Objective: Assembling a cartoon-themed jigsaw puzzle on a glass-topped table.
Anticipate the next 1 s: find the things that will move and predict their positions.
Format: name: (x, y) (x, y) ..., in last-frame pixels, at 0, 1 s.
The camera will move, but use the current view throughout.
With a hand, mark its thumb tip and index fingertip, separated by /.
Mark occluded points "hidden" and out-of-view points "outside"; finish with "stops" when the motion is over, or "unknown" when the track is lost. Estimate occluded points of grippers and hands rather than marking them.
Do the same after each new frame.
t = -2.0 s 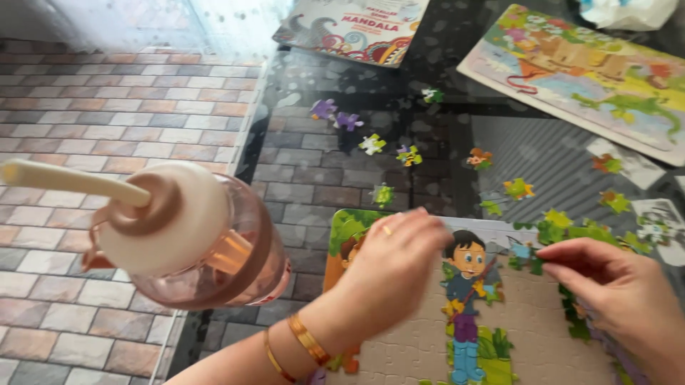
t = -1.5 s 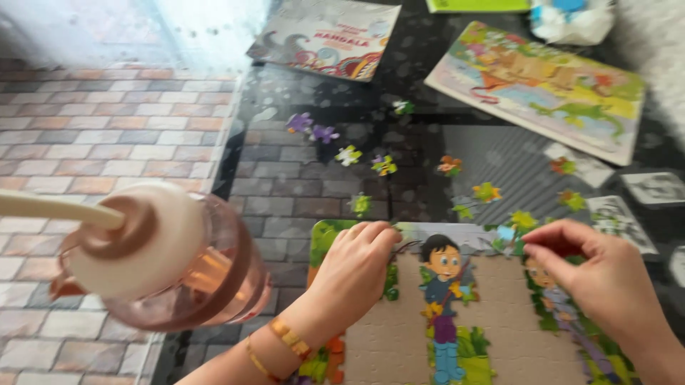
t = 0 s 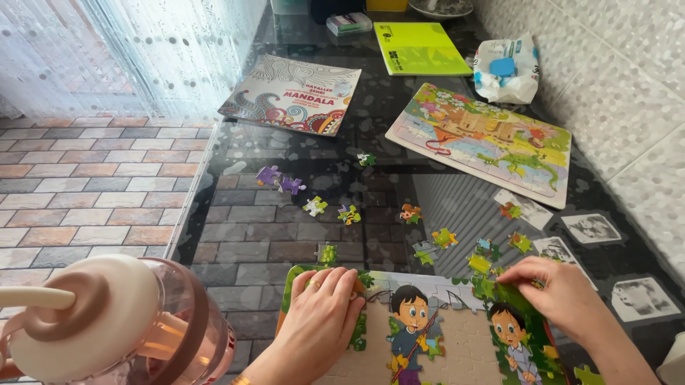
left hand: (359, 301)/(352, 274) (354, 294)/(328, 257)

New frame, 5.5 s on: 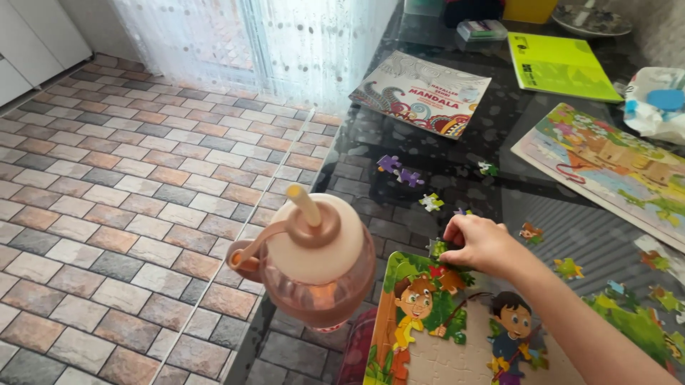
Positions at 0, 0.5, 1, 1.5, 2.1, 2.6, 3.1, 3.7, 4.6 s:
green leafy puzzle piece: (438, 249) (455, 244) (499, 316) (478, 337) (466, 338) (471, 337) (468, 315) (456, 317) (466, 323)
right hand: (442, 259)/(453, 242) (467, 244)/(470, 241) (519, 313)/(516, 306) (490, 324)/(493, 323) (481, 335)/(483, 331) (487, 333)/(486, 327) (483, 310)/(481, 306) (482, 333)/(471, 314) (549, 287)/(540, 279)

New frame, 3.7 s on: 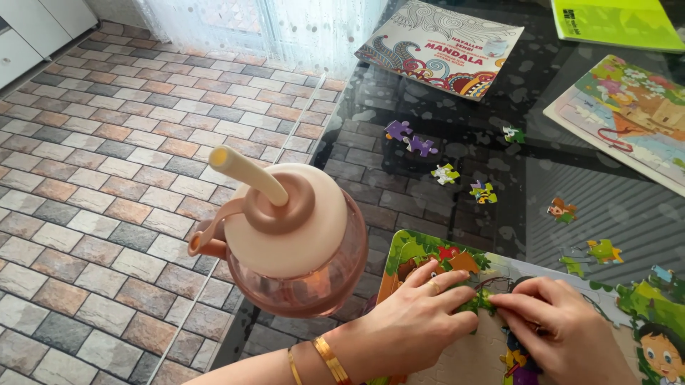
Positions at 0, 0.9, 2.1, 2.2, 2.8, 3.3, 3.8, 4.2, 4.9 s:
green leafy puzzle piece: (481, 302) (493, 309) stops
green and gray puzzle piece: (575, 263) (575, 263) (566, 260) (572, 253) (606, 307) (618, 323) (638, 299) (658, 295) (641, 288)
left hand: (444, 332)/(462, 323) (476, 370)/(480, 316) (479, 370)/(479, 315) (481, 373)/(482, 315) (492, 377)/(483, 307) (484, 351)/(473, 291) (483, 366)/(474, 306) (481, 362)/(470, 302) (482, 356)/(471, 297)
right hand: (508, 319)/(497, 298) (590, 273)/(580, 263) (567, 265)/(574, 247) (577, 254)/(581, 242) (628, 321)/(627, 302) (642, 327)/(635, 305) (664, 307)/(660, 293) (683, 297)/(679, 286) (674, 304)/(668, 294)

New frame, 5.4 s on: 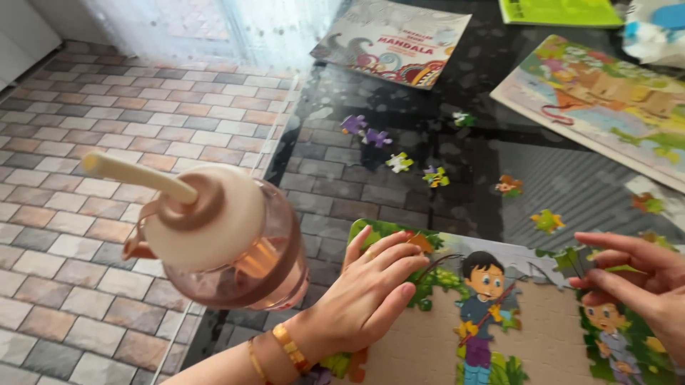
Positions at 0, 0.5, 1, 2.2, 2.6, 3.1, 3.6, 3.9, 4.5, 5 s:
green and gray puzzle piece: (573, 260) (558, 274) (537, 271) (565, 253) (565, 256) (562, 263) (549, 262) (544, 268) (532, 275) (537, 272)
left hand: (409, 292)/(424, 262) (406, 278)/(424, 252) (403, 280)/(422, 256) (401, 275)/(421, 241) (402, 273)/(421, 241) (402, 272)/(420, 240) (404, 272)/(423, 242) (405, 273)/(423, 242) (405, 279)/(425, 248) (405, 282)/(425, 248)
right hand: (598, 269)/(583, 240) (579, 278)/(575, 263) (561, 281)/(558, 270) (590, 263)/(582, 247) (592, 269)/(579, 251) (588, 272)/(580, 255) (576, 274)/(571, 256) (567, 274)/(562, 265) (558, 280)/(549, 270) (566, 274)/(554, 267)

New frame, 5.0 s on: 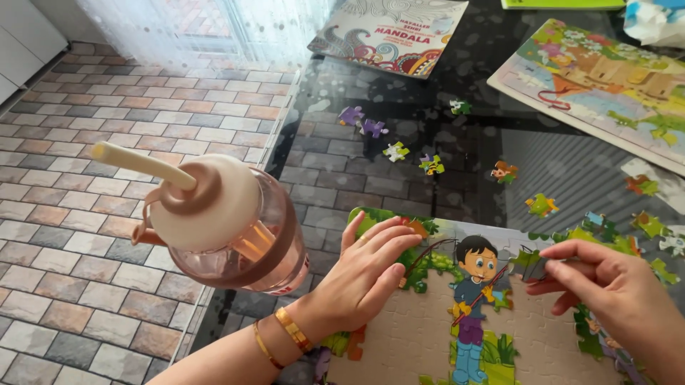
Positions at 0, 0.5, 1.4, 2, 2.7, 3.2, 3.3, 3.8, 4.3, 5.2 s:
green and gray puzzle piece: (529, 263) (559, 248) (554, 255) (548, 253) (533, 260) (476, 279) (460, 277) (443, 279) (438, 281) (541, 263)
left hand: (395, 271)/(416, 239) (396, 272)/(416, 240) (396, 272)/(416, 241) (395, 272)/(414, 240) (394, 272)/(413, 247) (392, 273)/(406, 271) (391, 273)/(405, 272) (389, 279)/(399, 274) (391, 282)/(398, 278) (382, 269)/(400, 230)
right hand: (556, 264)/(546, 258) (582, 252)/(572, 246) (574, 260)/(569, 255) (576, 260)/(568, 248) (560, 262)/(552, 255) (502, 280)/(497, 269) (485, 280)/(481, 270) (468, 281)/(464, 273) (459, 281)/(458, 274) (569, 260)/(564, 251)

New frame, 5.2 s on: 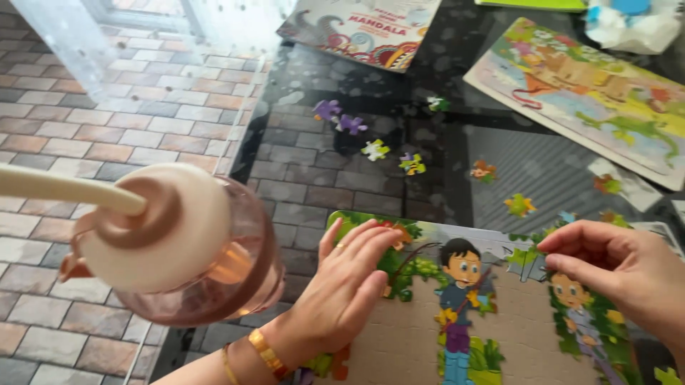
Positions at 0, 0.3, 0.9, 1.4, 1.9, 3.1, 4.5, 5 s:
green and gray puzzle piece: (527, 262) (543, 267) (515, 306) (531, 305) (528, 342) (533, 350) stops
brown and green puzzle piece: (484, 171) (484, 171) (484, 171) (484, 171) (484, 171) (514, 300) (512, 336) (539, 339)
left hand: (381, 281)/(397, 237) (381, 275)/(397, 228) (386, 278)/(405, 236) (387, 280)/(405, 239) (383, 286)/(400, 248) (444, 347)/(444, 294) (479, 338)/(483, 296) (467, 372)/(500, 360)
right hand: (554, 258)/(548, 249) (569, 267)/(563, 259) (541, 301)/(538, 295) (553, 300)/(546, 292) (552, 334)/(556, 331) (529, 298)/(522, 289) (528, 335)/(531, 326) (551, 331)/(547, 326)

